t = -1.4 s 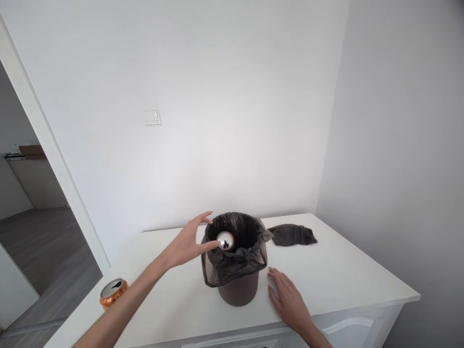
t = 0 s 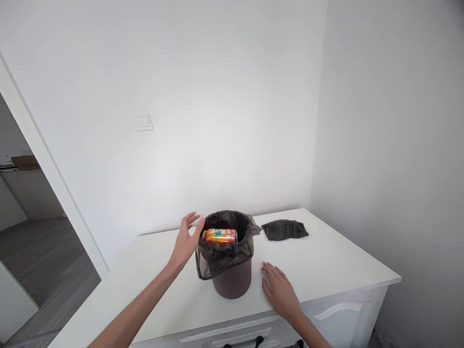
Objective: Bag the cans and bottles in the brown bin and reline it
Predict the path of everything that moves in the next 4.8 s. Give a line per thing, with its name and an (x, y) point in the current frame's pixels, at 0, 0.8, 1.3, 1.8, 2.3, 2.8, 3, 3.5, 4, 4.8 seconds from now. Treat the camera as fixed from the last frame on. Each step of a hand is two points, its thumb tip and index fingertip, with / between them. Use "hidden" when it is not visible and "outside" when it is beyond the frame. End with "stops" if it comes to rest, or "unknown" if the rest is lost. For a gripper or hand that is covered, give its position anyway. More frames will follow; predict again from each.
gray trash bag with cans and bottles: (225, 249) (221, 248) (218, 222) (225, 213) (222, 204) (225, 195) (223, 191) (193, 167) outside (194, 299)
left hand: (205, 222)/(197, 215) (200, 226)/(199, 227) (189, 192)/(182, 187) (195, 197)/(189, 193) (179, 179)/(183, 182) (187, 165)/(189, 168) (195, 159)/(189, 158) (121, 112)/(103, 116) (57, 189)/(30, 189) (133, 267)/(141, 249)
right hand: (266, 281)/(260, 270) (254, 217)/(258, 220) (251, 191)/(261, 181) (252, 186)/(265, 181) (254, 172)/(265, 171) (261, 175)/(269, 173) (259, 166)/(267, 162) (254, 123)/(268, 114) (270, 235)/(290, 231) (301, 206)/(305, 210)

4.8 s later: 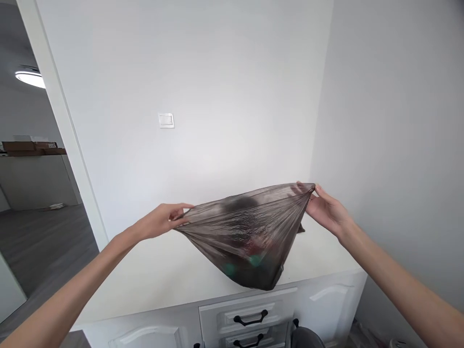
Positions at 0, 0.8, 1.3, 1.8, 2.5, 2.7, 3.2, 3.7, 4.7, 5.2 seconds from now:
gray trash bag with cans and bottles: (246, 235) (238, 241) (244, 244) (242, 252) (235, 247) (243, 249) (256, 248) (261, 246) (225, 248) (226, 252)
left hand: (189, 223)/(191, 212) (183, 215)/(189, 217) (206, 206)/(205, 215) (228, 207)/(232, 215) (207, 212)/(208, 222) (215, 213)/(210, 222) (224, 205)/(219, 213) (221, 212)/(215, 226) (225, 208)/(220, 216) (215, 206)/(216, 217)
right hand: (313, 184)/(315, 189) (287, 178)/(288, 186) (264, 200)/(263, 207) (227, 220)/(230, 224) (269, 203)/(265, 207) (281, 210)/(280, 214) (303, 226)/(286, 226) (285, 224)/(271, 232) (215, 215)/(217, 222) (226, 201)/(222, 211)

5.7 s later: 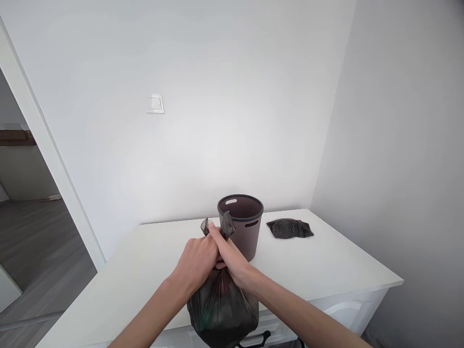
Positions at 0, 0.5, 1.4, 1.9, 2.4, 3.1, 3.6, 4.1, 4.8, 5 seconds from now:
gray trash bag with cans and bottles: (223, 305) (225, 300) (227, 292) (226, 290) (223, 291) (221, 318) (334, 266) (343, 244) (333, 245) (333, 245)
left hand: (207, 251)/(215, 251) (211, 245)/(205, 236) (219, 225)/(223, 240) (212, 224)/(217, 229) (200, 234)/(206, 239) (178, 245)/(191, 244) (194, 263)/(197, 271) (194, 263)/(196, 271) stops
right hand: (207, 230)/(209, 247) (218, 224)/(220, 242) (231, 235)/(222, 236) (242, 246)/(225, 240) (247, 273)/(242, 265) (221, 270)/(226, 282) (336, 227)/(342, 237) (319, 235)/(319, 238) (275, 239)/(275, 237) (275, 241)/(275, 238)

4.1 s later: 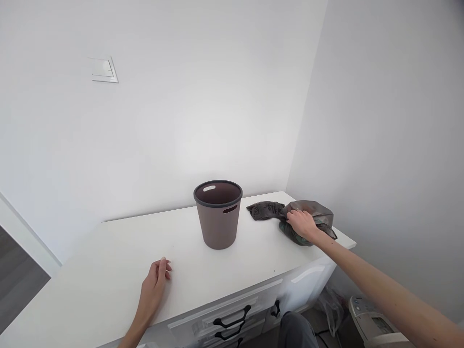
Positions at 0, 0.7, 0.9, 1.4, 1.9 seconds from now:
empty dark trash bag: (265, 210) (257, 208) (257, 209) (261, 242) hidden
left hand: (164, 260)/(169, 268) (162, 261)/(167, 271) (163, 260)/(166, 271) (172, 270)/(173, 280) (232, 287)/(237, 276)
right hand: (291, 216)/(291, 219) (252, 224)/(253, 223) (252, 226)/(252, 223) (253, 264)/(248, 254) (272, 264)/(262, 256)

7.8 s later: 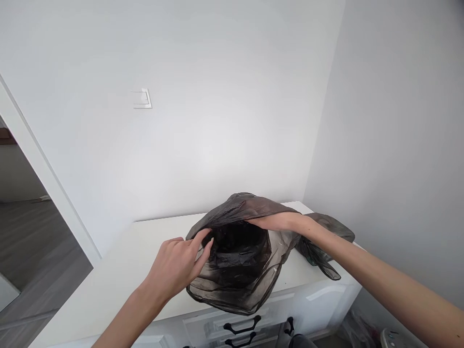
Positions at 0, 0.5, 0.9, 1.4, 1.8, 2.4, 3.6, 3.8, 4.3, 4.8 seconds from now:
empty dark trash bag: (241, 254) (233, 256) (232, 258) (233, 243) (236, 250) (235, 253) (275, 203) (282, 199) stops
brown plastic bin: (238, 258) (238, 258) (238, 258) (238, 258) (238, 258) (238, 258) (273, 214) (281, 212) stops
left hand: (209, 243)/(207, 233) (207, 243)/(195, 220) (201, 241)/(187, 218) (204, 210)/(207, 218) (200, 231)/(209, 250) (201, 287)/(200, 257) (186, 277)/(186, 281) (186, 276)/(186, 280) (188, 274)/(187, 277) (188, 272)/(186, 275)

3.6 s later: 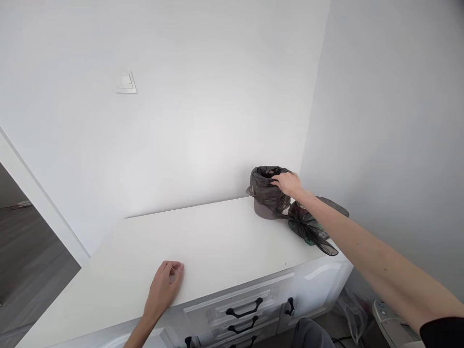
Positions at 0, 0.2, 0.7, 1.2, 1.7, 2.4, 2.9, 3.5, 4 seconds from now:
gray trash bag with cans and bottles: (313, 223) (313, 223) (313, 223) (313, 223) (313, 223) (322, 217) (276, 231) (250, 239) (252, 240)
left hand: (183, 265)/(183, 270) (183, 265)/(183, 270) (185, 263)/(184, 267) (185, 260)/(183, 264) (185, 260)/(184, 264) (184, 262)/(183, 265) (214, 272)/(215, 271) (227, 258)/(225, 255) (232, 260)/(228, 254)
right hand: (274, 180)/(272, 179) (276, 189)/(271, 178) (265, 243)/(262, 233) (266, 241)/(262, 232) (268, 241)/(264, 232) (310, 225)/(302, 222) (267, 247)/(261, 244) (252, 254)/(245, 249) (258, 255)/(252, 249)

